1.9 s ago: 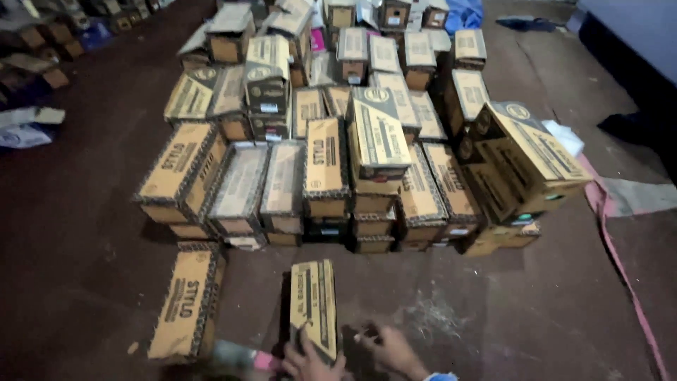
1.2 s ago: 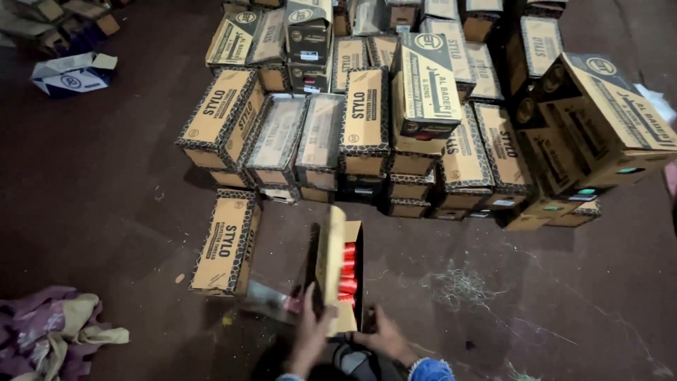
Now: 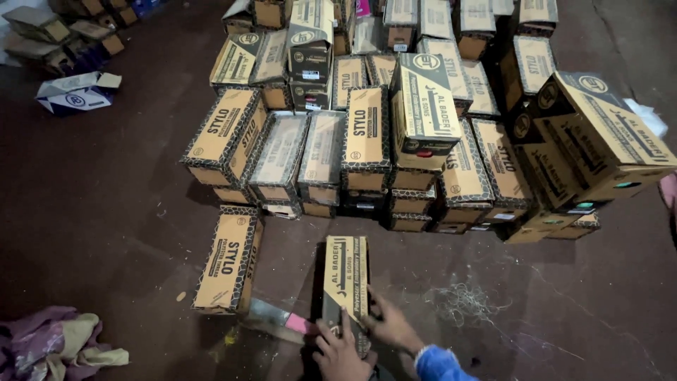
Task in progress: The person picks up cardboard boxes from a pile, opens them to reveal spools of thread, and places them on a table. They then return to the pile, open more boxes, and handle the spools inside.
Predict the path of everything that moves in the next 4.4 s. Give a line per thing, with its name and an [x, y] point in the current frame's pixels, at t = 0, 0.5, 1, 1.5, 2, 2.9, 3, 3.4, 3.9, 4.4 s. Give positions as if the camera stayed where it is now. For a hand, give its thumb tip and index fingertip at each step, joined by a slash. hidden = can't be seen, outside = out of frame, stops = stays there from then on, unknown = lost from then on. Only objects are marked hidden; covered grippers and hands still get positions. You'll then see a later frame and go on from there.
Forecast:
Al Bader box of red thread spools: [347, 291] [350, 286] [485, 235] [461, 62] [457, 68] [452, 58] [451, 51] [467, 24] [467, 24] hidden
left hand: [375, 355]/[341, 308] [378, 337]/[339, 309] [481, 353]/[455, 274] [449, 109]/[432, 64] [449, 47]/[431, 78] [444, 95]/[429, 68] [452, 112]/[443, 65] [514, 56]/outside unknown
right hand: [363, 319]/[370, 284] [383, 309]/[376, 307] [505, 305]/[506, 265] [498, 61]/[497, 68] [489, 73]/[461, 89] [491, 80]/[488, 85] [473, 79]/[478, 84] [545, 48]/[541, 43] unknown

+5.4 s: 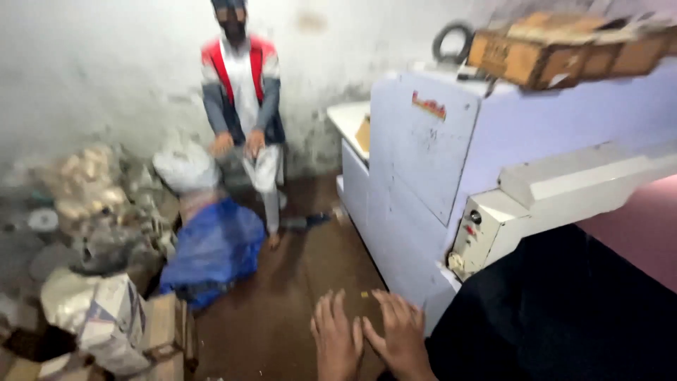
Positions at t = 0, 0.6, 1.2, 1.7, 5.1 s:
Stylo box of maroon thread spools: [364, 133] [364, 133] [364, 133] [384, 134] [389, 123]
left hand: [356, 320]/[341, 292] [338, 195]/[329, 182] [339, 133]/[337, 128] [374, 122]/[367, 134] unknown
right hand: [365, 320]/[372, 293] [343, 188]/[347, 176] [342, 128]/[347, 123] [377, 143]/[380, 136] [382, 127]/[393, 124]

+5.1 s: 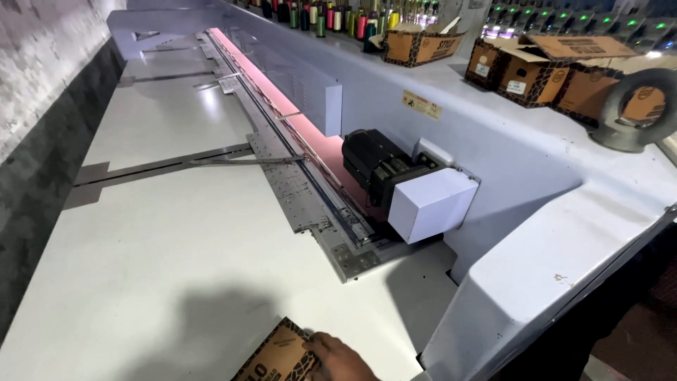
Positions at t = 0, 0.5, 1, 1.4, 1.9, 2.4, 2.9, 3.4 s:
Stylo box of maroon thread spools: [279, 357] [286, 341] hidden hidden hidden hidden hidden hidden
Stylo box of gold thread spools: [550, 70] [550, 70] [550, 70] [550, 70] [555, 60] [516, 67] [511, 69] [455, 71]
right hand: [312, 377]/[304, 343] [300, 349]/[301, 341] [453, 267]/[472, 271] [626, 59]/[620, 47] [615, 17]/[622, 30] [566, 31]/[581, 24] [573, 29]/[586, 30] [561, 14]/[564, 8]

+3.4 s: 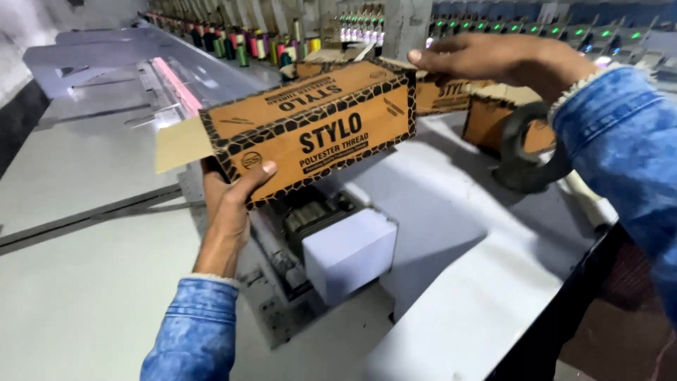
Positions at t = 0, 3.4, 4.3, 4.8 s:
Stylo box of gold thread spools: [309, 129] outside stops
right hand: [409, 60]/[427, 47] outside [420, 215]/[422, 176] [423, 218]/[420, 163]

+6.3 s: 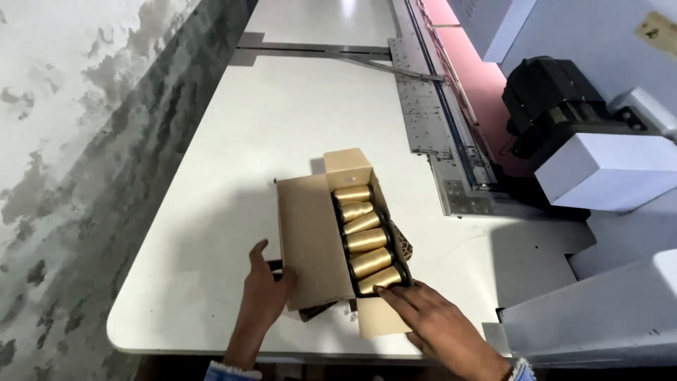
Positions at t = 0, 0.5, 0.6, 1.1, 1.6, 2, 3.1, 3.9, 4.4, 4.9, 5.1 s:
Stylo box of gold thread spools: [358, 243] [362, 246] [357, 252] [356, 252] [367, 249] [368, 252] [371, 243] [414, 232] hidden hidden hidden
left hand: [294, 264]/[260, 240] [314, 217]/[309, 205] [314, 231]/[313, 219] [292, 222]/[304, 230] [333, 248]/[332, 240] [329, 243]/[334, 243] [388, 280]/[349, 233] unknown
right hand: [408, 337]/[381, 293] [362, 284]/[361, 270] [391, 244]/[394, 231] [389, 241]/[386, 228] [369, 277]/[372, 238] [410, 207]/[413, 188] [411, 322]/[405, 308] [534, 380]/[542, 376] outside outside outside

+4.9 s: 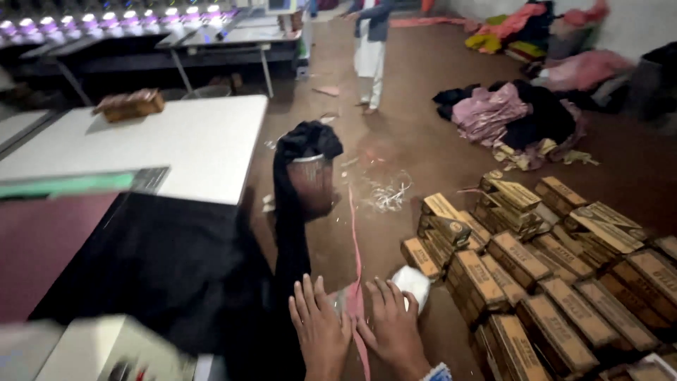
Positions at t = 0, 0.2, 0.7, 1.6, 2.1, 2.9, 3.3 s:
left hand: [345, 313]/[319, 279] [350, 252]/[331, 225] [372, 170]/[362, 146] [435, 112]/[438, 97] [496, 88]/[501, 78] [589, 80]/[603, 76] [652, 102]/outside
right hand: [359, 319]/[369, 285] [361, 262]/[371, 239] [379, 168]/[388, 154] [442, 107]/[455, 103] [499, 82]/[512, 80] [584, 88]/[602, 86] [651, 101]/[672, 105]

